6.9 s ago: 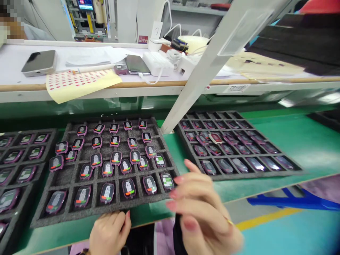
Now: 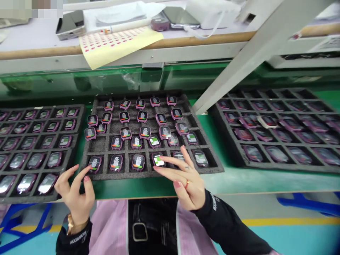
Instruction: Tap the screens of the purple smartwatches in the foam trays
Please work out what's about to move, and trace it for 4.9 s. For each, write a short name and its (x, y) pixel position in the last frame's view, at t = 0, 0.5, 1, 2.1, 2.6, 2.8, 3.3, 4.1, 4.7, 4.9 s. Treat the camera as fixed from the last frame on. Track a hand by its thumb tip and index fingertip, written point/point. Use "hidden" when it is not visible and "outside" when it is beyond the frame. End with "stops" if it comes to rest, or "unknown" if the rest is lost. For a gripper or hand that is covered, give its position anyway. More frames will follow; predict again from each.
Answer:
left hand: (87, 176)/(88, 166) (85, 180)/(90, 171) (83, 178)/(86, 169) (89, 174)/(88, 163) (90, 171)/(84, 160) (86, 170)/(79, 156) (89, 169)/(81, 155) stops
right hand: (175, 178)/(155, 167) (146, 179)/(129, 171) (128, 175)/(114, 168) (150, 151)/(138, 132) (142, 157)/(134, 144) (151, 153)/(141, 131) (171, 157)/(158, 141) (123, 150)/(116, 139) (129, 142)/(120, 127) (130, 137)/(122, 121)

